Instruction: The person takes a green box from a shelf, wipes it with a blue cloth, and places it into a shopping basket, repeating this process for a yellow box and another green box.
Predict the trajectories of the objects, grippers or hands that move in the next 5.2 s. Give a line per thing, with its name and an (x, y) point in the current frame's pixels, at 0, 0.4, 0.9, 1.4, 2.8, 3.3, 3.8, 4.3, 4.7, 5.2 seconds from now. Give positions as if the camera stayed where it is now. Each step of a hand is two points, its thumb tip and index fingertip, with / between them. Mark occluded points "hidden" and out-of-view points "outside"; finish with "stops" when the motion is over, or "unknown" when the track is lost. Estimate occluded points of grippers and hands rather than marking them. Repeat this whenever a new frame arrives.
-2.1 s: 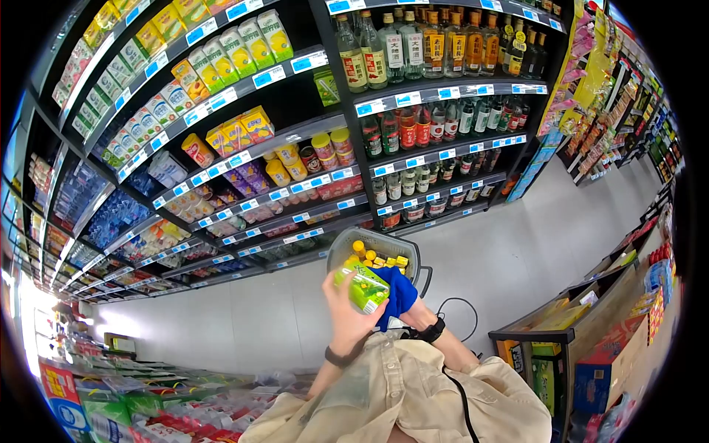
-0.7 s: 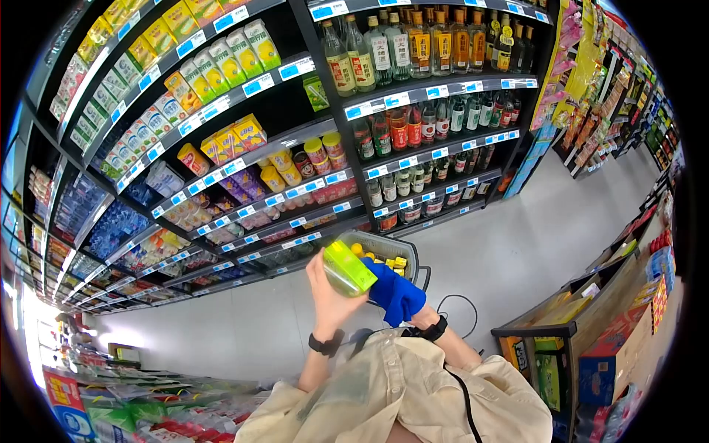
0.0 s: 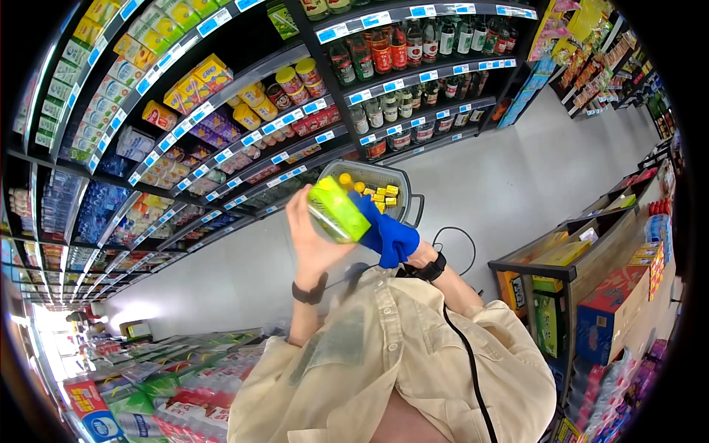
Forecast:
green drink carton: (337, 210) (339, 221) (346, 224) (333, 221) (261, 162) (256, 42) (277, 26) (283, 29) stops
blue cloth: (387, 234) (380, 238) (378, 229) (371, 232) (357, 203) (385, 171) (384, 162) (372, 158) (373, 160) (387, 167)
left hand: (354, 233)/(311, 186) (367, 239)/(305, 195) (360, 242)/(320, 198) (355, 236)/(300, 207) (278, 163)/(242, 158) (270, 40)/(238, 34) (290, 26)/(264, 23) (281, 35)/(260, 14) (282, 32)/(264, 15) (258, 13)/(256, 12)
right hand: (379, 221)/(355, 203) (364, 234)/(354, 218) (365, 233)/(360, 214) (358, 220)/(348, 206) (366, 176)/(353, 183) (401, 156)/(386, 153) (398, 145)/(382, 139) (384, 141)/(368, 139) (386, 145)/(374, 141) (399, 153)/(387, 146)

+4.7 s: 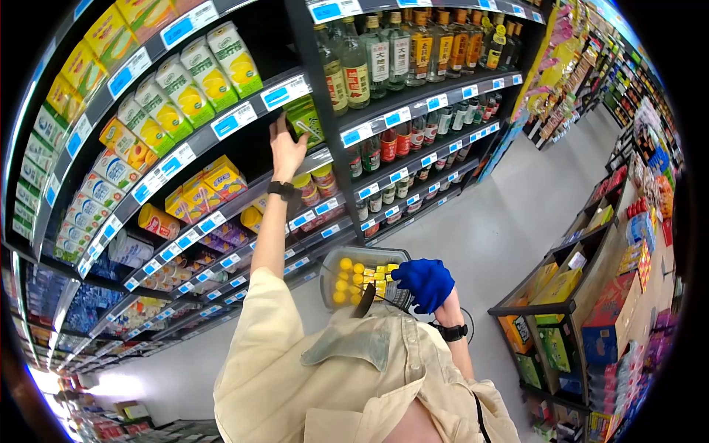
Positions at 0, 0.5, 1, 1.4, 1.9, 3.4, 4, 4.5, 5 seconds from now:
blue cloth: (425, 284) (436, 286) (429, 288) (429, 282) (442, 302) (446, 346) (441, 319) (420, 317) (322, 357)
yellow chrysanthemum tea carton: hidden hidden hidden hidden hidden (392, 276) (390, 293) (398, 315) (345, 349)
left hand: (305, 134)/(284, 110) (275, 106)/(269, 102) (286, 99)/(285, 97) (301, 160)/(299, 151) (357, 333)/(360, 330) (391, 267)/(389, 270) (390, 295)/(384, 287) (389, 320)/(388, 305) (327, 352)/(318, 327)
right hand: (437, 269)/(422, 264) (445, 272)/(432, 265) (439, 274)/(424, 267) (454, 279)/(440, 268) (464, 307)/(448, 297) (455, 351)/(445, 352) (463, 322)/(451, 320) (429, 320)/(423, 321) (357, 331)/(341, 332)

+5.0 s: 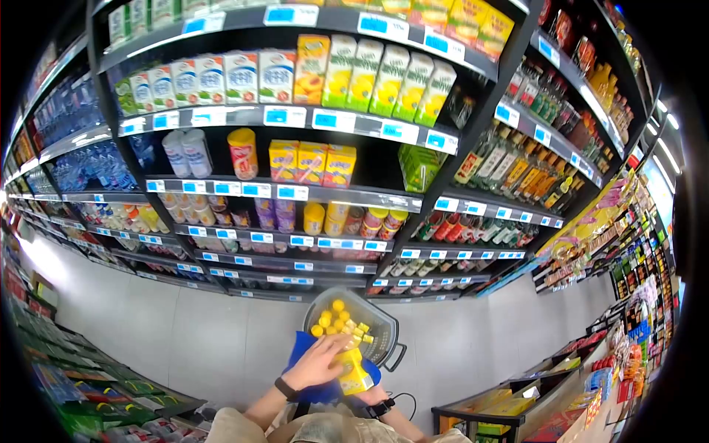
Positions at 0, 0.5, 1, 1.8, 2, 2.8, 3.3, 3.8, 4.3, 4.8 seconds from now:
blue cloth: (316, 371) (355, 377) (313, 374) (324, 367) (335, 380) (321, 399) (316, 405) (315, 400) (320, 396) (324, 402)
yellow chrysanthemum tea carton: (353, 371) (339, 398) (279, 381) (301, 408) (298, 404) (293, 397) (276, 389) (269, 374) (291, 384) (306, 406)
left hand: (344, 365)/(351, 338) (339, 414)/(332, 374) (300, 399)/(262, 362) (307, 418)/(286, 382) (306, 421)/(281, 383) (311, 412)/(270, 376) (303, 414)/(254, 363) (290, 392)/(235, 352) (307, 401)/(267, 360) (314, 420)/(300, 383)
right hand: (365, 360)/(348, 356) (347, 367)/(336, 360) (303, 371)/(298, 363) (317, 369)/(311, 355) (319, 375)/(306, 360) (303, 405)/(305, 379) (301, 409)/(303, 377) (305, 408)/(299, 390) (316, 381)/(307, 364) (318, 391)/(305, 376)

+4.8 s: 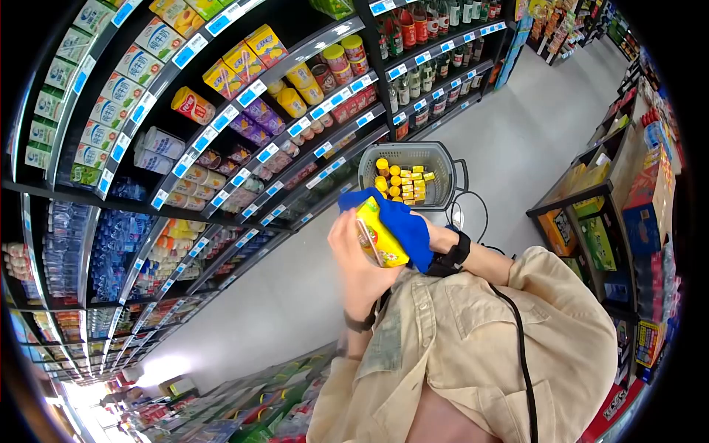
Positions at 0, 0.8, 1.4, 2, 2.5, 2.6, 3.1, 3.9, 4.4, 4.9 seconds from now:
blue cloth: (401, 227) (407, 225) (378, 220) (390, 234) (413, 207) (427, 195) (461, 159) (486, 122) (461, 99) (449, 95)
yellow chrysanthemum tea carton: (379, 235) (376, 230) (358, 239) (331, 230) (379, 217) (400, 208) (411, 142) (470, 101) (384, 70) (308, 28)
left hand: (401, 250)/(352, 210) (399, 245)/(345, 211) (378, 254)/(340, 220) (364, 243)/(279, 231) (398, 239)/(344, 193) (414, 233)/(367, 179) (421, 165)/(387, 112) (489, 110)/(444, 80) (409, 72)/(371, 52) (329, 21)/(294, 22)
right hand: (386, 218)/(367, 214) (380, 235)/(362, 208) (371, 239)/(355, 210) (379, 229)/(357, 219) (400, 201)/(383, 184) (416, 191)/(395, 177) (452, 152)/(423, 144) (476, 116)/(461, 108) (458, 83)/(440, 88) (448, 77)/(430, 83)

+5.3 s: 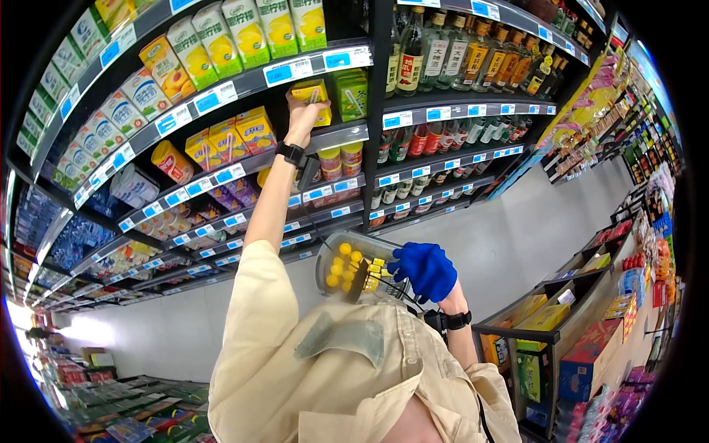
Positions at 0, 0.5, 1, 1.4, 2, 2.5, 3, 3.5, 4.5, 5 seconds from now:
blue cloth: (425, 270) (420, 271) (430, 267) (437, 267) (448, 264) (459, 265) (463, 298) (427, 326) (421, 325) (417, 310)
yellow chrysanthemum tea carton: (312, 102) (315, 95) (316, 91) stops
yellow chrysanthemum tea carton: hidden hidden hidden hidden hidden hidden (402, 253) (387, 267) (383, 274) (404, 317)
left hand: (330, 101)/(303, 87) (328, 101)/(302, 78) (322, 95)/(299, 79) (322, 93)/(302, 74) (326, 104)/(304, 87) (372, 133)/(373, 130) (387, 264)/(388, 262) (386, 274)/(387, 263) (374, 272)/(373, 271) (404, 292)/(410, 285)
right hand: (430, 253)/(411, 248) (430, 256)/(412, 251) (437, 252)/(418, 246) (445, 253)/(429, 245) (466, 255)/(451, 241) (480, 270)/(468, 256) (480, 298)/(467, 287) (441, 324)/(432, 330) (433, 331)/(426, 333) (409, 310)/(400, 304)

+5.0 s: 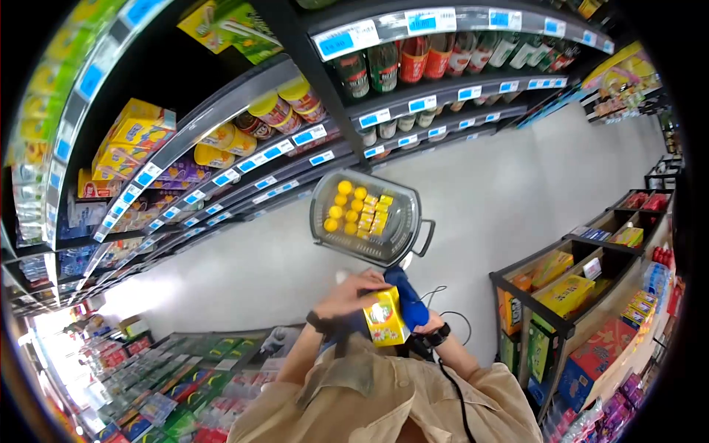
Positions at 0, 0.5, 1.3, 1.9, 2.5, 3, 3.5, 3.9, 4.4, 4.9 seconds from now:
green drink carton: (255, 39) (255, 39) (255, 39) (255, 39) (255, 39) (255, 39) (248, 33) (198, 57) (206, 56) (244, 42)
blue cloth: (408, 299) (347, 321) (293, 365) (316, 366) (442, 321) (434, 326) (423, 318) (412, 317) (409, 319) (413, 328)
yellow chrysanthemum tea carton: (384, 317) (327, 329) (247, 369) (260, 362) (426, 298) (458, 271) (443, 264) (429, 263) (426, 264) (431, 271)
left hand: (377, 302)/(389, 289) (315, 371)/(286, 328) (261, 397)/(214, 372) (283, 394)/(219, 380) (419, 367)/(429, 343) (214, 51)/(196, 34) (229, 31)/(200, 14) (195, 56)/(159, 42) (205, 59)/(170, 37) (223, 47)/(201, 24)
right hand: (397, 301)/(389, 287) (337, 315)/(326, 308) (275, 357)/(271, 343) (290, 355)/(280, 330) (444, 290)/(421, 274) (465, 290)/(431, 275) (456, 286)/(419, 266) (441, 283)/(402, 264) (440, 284)/(399, 267) (444, 298)/(403, 275)

